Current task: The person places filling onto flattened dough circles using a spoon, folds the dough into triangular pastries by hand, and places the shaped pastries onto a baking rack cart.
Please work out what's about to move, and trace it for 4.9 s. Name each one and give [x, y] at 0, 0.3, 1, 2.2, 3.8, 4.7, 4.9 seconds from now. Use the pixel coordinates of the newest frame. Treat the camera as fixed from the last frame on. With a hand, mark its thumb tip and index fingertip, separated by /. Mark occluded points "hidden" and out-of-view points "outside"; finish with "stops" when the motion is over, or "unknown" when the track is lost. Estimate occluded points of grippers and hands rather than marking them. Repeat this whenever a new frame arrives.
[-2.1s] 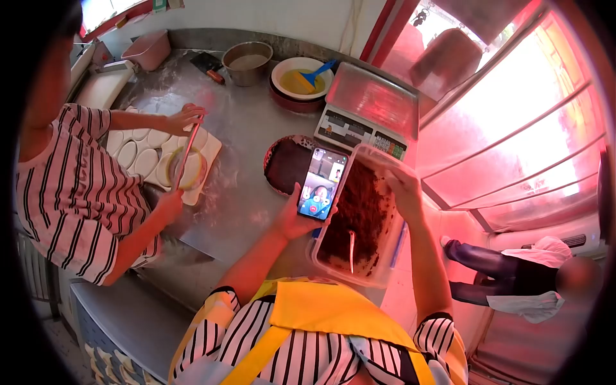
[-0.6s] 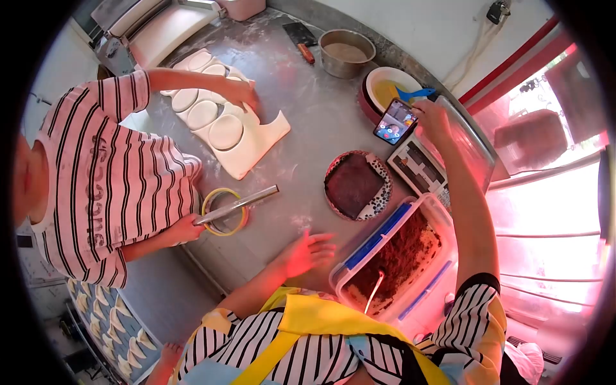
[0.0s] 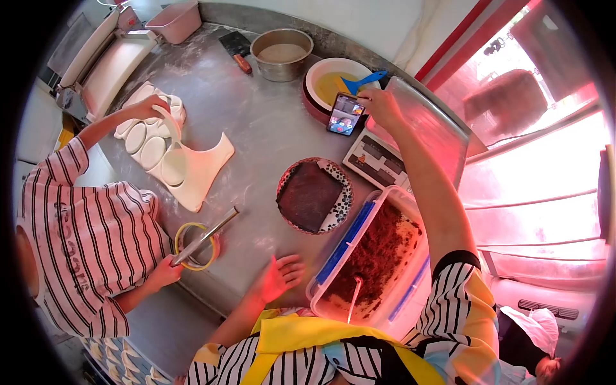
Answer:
wide dough offcut: [202, 171] [202, 171] [202, 171] [202, 171] [140, 94] [193, 68] [199, 65]
left hand: [272, 255]/[295, 257] [271, 256]/[294, 257] [272, 253]/[295, 256] [252, 248]/[273, 248] [126, 73]/[126, 76] unknown
right hand: [360, 100]/[360, 96] [357, 100]/[360, 99] [363, 101]/[362, 98] [389, 110]/[393, 91] [410, 242]/[413, 225] unknown

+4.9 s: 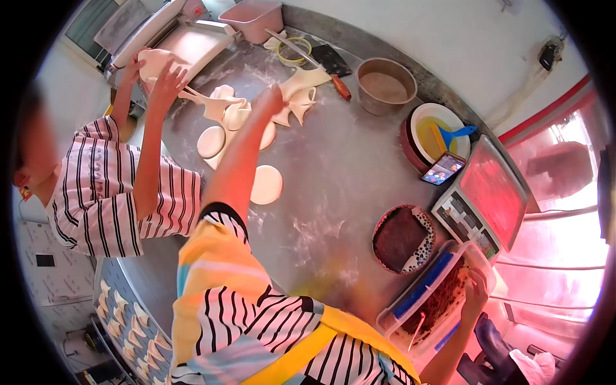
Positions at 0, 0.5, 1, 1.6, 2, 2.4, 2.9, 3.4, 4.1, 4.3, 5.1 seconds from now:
dough circle for a triangular pastry: [266, 185] [266, 185] [266, 185] [266, 185] [266, 185] [263, 185] [265, 184] [324, 234] [335, 235] [335, 233] [319, 236]
thin webbed dough trimming: [296, 105] [291, 107] [288, 89] [294, 99] [299, 105] stops
left hand: [283, 102]/[275, 91] [257, 107]/[258, 108] [301, 112]/[298, 94] [249, 168]/[243, 158] [253, 184]/[246, 174] [253, 190]/[242, 179] [264, 176]/[255, 179] [316, 225]/[310, 207] [337, 245]/[335, 219] [324, 233]/[318, 219] [337, 259]/[337, 231]
right hand: [470, 285]/[472, 273] [464, 274]/[465, 263] [464, 268]/[465, 258] [469, 281]/[471, 268] [471, 297]/[474, 283] [467, 294]/[470, 278] [462, 290]/[465, 278] [455, 296]/[459, 282] [429, 304]/[434, 292] [411, 304]/[416, 291] [399, 314]/[404, 302]

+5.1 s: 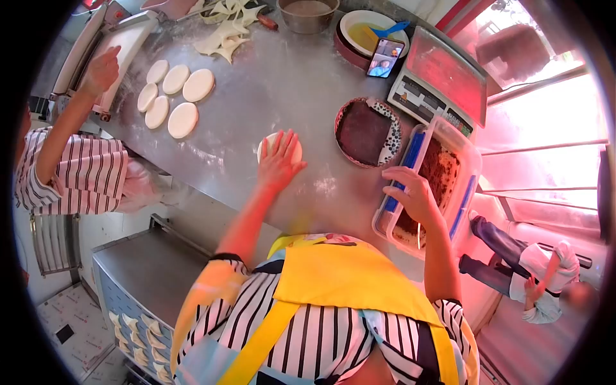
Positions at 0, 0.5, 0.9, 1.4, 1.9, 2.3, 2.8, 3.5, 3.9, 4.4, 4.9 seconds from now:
dough circle for a triangular pastry: [280, 152] [280, 150] [279, 148] [277, 149] [278, 148] [296, 150] [324, 155] [378, 147] [364, 150] [343, 139] [342, 139]
patterned dish with dark pad: [368, 132] [368, 132] [368, 132] [368, 132] [368, 132] [368, 132] [368, 132] [361, 132] [349, 139] stops
left hand: [307, 170]/[296, 139] [305, 164]/[292, 131] [291, 157]/[275, 130] [244, 143]/[234, 133] [267, 145]/[251, 135] [307, 170]/[303, 155] [263, 159]/[252, 143] [337, 140]/[331, 137] [310, 139]/[301, 130] [280, 137]/[275, 134] [283, 151]/[282, 137]
right hand: [389, 195]/[389, 180] [393, 198]/[393, 184] [388, 207]/[387, 192] [381, 222]/[381, 207] [364, 221]/[361, 208] [325, 147]/[305, 148] [349, 139]/[331, 136] [396, 135]/[384, 132] [373, 135]/[364, 134] [352, 109]/[346, 109] [335, 124]/[327, 132]

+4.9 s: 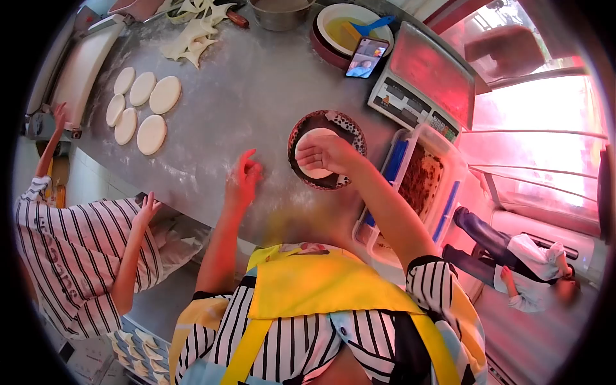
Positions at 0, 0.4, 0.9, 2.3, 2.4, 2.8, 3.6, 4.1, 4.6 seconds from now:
dough circle for a triangular pastry: [318, 153] [317, 153] [319, 152] [325, 232] [326, 229] [347, 209] [347, 190] [352, 193] [346, 187]
metal spoon: hidden hidden hidden [374, 230] [379, 227] [415, 219] [408, 202] [405, 201] [411, 206]
left hand: [255, 169]/[253, 153] [272, 166]/[274, 157] [279, 185]/[288, 177] [262, 232]/[314, 204] [266, 227]/[317, 202] [294, 197]/[340, 179] [301, 173]/[338, 160] [310, 175]/[349, 165] [304, 169]/[338, 158]
right hand: [310, 138]/[301, 146] [316, 144]/[314, 149] [333, 146]/[340, 140] [374, 256]/[374, 252] [379, 252]/[380, 250] [421, 230]/[421, 220] [421, 211]/[416, 205] [418, 209]/[412, 204] [428, 215]/[423, 210]

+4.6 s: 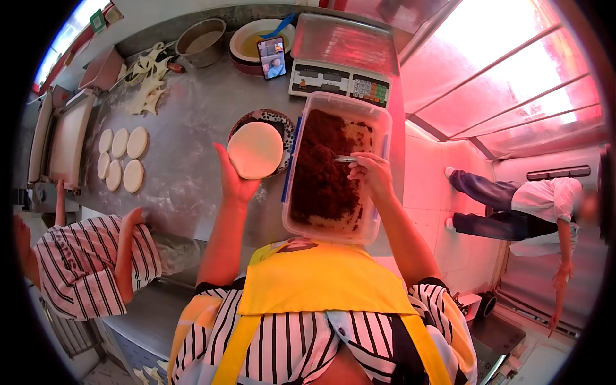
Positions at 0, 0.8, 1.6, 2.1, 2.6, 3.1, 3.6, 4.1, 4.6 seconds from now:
dough circle for a triangular pastry: [255, 150] [325, 143] [293, 141] [313, 136] [300, 138] [286, 147] [232, 164] [205, 188] [179, 232]
metal spoon: [346, 159] [340, 148] [332, 204] stops
left hand: [215, 145]/[247, 132] [287, 124]/[325, 121] [260, 124]/[289, 118] [288, 141]/[299, 117] [303, 165]/[277, 120] [288, 176]/[265, 138] [235, 179]/[219, 162] [200, 212]/[178, 180] [182, 242]/[172, 210]
right hand: [361, 157]/[354, 155] [350, 170]/[348, 158] [335, 216]/[333, 179] [307, 164]/[321, 120] [306, 177]/[315, 111] [294, 167]/[300, 128] [249, 175]/[245, 157] [226, 187]/[219, 174] [206, 228]/[194, 207]

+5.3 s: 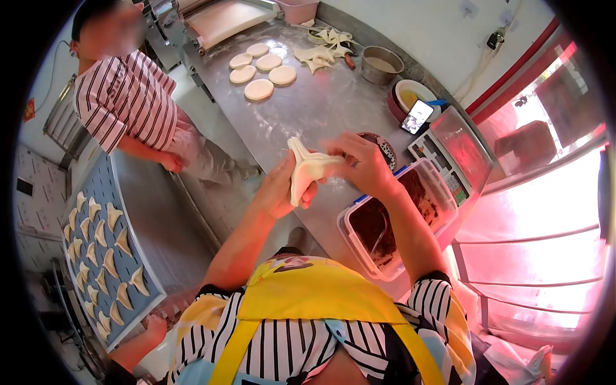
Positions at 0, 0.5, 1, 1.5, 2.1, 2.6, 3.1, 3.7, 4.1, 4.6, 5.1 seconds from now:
dough circle for a triangular pastry: [308, 167] [311, 170] [314, 175] [317, 166] [304, 217] [246, 196] [193, 204] [151, 215] [104, 197] [108, 186] hidden
left hand: [287, 148]/[318, 154] [296, 146]/[322, 164] [307, 153]/[322, 170] [304, 149]/[324, 165] [293, 206]/[316, 210] [227, 189]/[247, 196] [183, 193]/[203, 199] [154, 218]/[154, 213] [104, 194]/[106, 196] [111, 188]/[109, 180] [167, 179]/[164, 170]
right hand: [329, 165]/[326, 151] [329, 176]/[324, 157] [323, 178]/[321, 168] [333, 173]/[339, 161] [302, 185]/[298, 185] [273, 202]/[266, 183] [201, 205]/[185, 197] [161, 215]/[153, 197] [180, 220]/[178, 211] [200, 232]/[205, 227] [253, 271]/[255, 264]

